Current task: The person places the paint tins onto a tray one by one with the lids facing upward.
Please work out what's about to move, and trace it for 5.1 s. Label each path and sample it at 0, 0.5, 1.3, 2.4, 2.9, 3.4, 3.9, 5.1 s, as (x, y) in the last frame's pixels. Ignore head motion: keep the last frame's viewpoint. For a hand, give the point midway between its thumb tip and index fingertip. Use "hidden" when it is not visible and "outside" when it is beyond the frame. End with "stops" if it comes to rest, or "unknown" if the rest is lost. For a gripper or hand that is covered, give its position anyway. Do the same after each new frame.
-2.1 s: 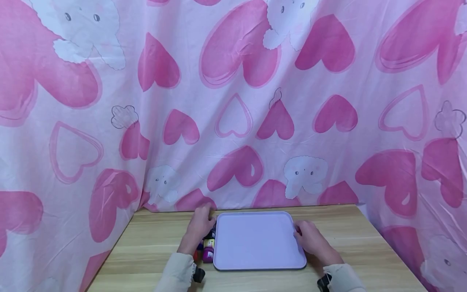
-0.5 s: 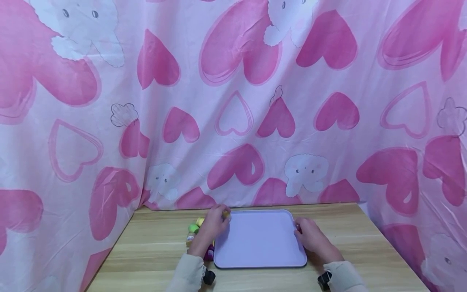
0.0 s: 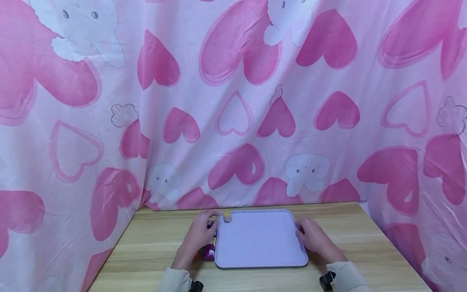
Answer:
yellow paint tin: (201, 222) (201, 222) (201, 222) (201, 222) (200, 222) (201, 222) (201, 219) (214, 211)
left hand: (218, 219) (215, 223) (205, 217) (205, 220) (206, 221) (206, 222) (207, 219) (218, 211)

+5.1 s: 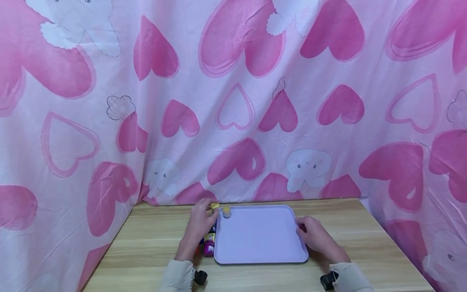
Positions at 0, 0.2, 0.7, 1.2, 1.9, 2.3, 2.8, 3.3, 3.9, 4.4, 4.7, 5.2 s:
yellow paint tin: (214, 208) (216, 207) (226, 206) (232, 208) stops
left hand: (217, 208) (221, 207) (231, 206) (237, 208) (237, 211) (236, 212) (230, 211) (218, 213) (219, 221) (218, 222) (218, 220) (216, 218)

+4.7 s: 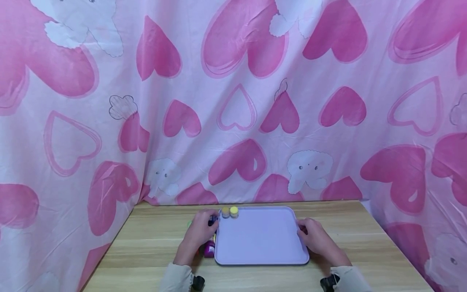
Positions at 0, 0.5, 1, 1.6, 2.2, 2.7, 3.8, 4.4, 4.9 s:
indigo paint tin: (213, 219) (212, 217) (210, 215) (217, 211) (227, 209) (233, 208) (241, 210) stops
left hand: (219, 221) (217, 219) (215, 214) (221, 211) (230, 209) (237, 209) (244, 210) stops

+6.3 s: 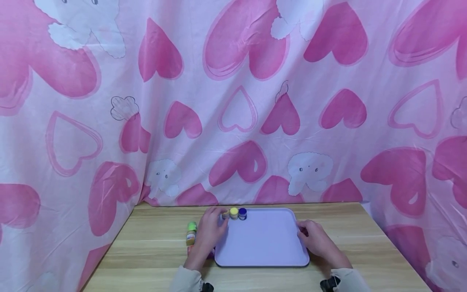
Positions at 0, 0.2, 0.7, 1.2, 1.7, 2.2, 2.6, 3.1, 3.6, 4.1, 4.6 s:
black paint tin: (210, 229) (210, 229) (210, 229) (210, 229) (210, 227) (210, 227) (209, 225) (210, 220) (219, 217) (228, 213) (235, 210)
left hand: (227, 217) (225, 220) (219, 223) (215, 226) (215, 229) (215, 229) (213, 226) (215, 220) (224, 217) (233, 214) (241, 209)

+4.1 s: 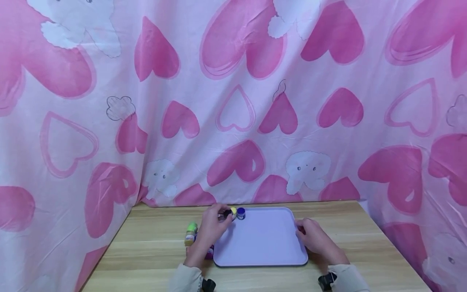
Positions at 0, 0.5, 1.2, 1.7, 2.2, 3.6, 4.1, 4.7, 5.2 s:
black paint tin: (226, 213) (233, 209) (242, 208) (246, 211) stops
left hand: (231, 214) (239, 209) (246, 208) (251, 211) (252, 213) (245, 214) (235, 220) (219, 219) (205, 220)

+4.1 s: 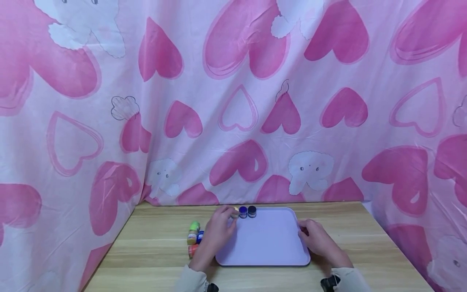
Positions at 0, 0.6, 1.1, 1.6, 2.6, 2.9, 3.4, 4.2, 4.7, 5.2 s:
light green paint tin: (195, 226) (195, 226) (195, 226) (195, 226) (192, 225) (190, 225) (192, 225) (198, 220) (204, 220) (212, 219)
left hand: (237, 219) (222, 218) (207, 219) (200, 221) (196, 224) (195, 226) (196, 226) (202, 220) (208, 220) (216, 220)

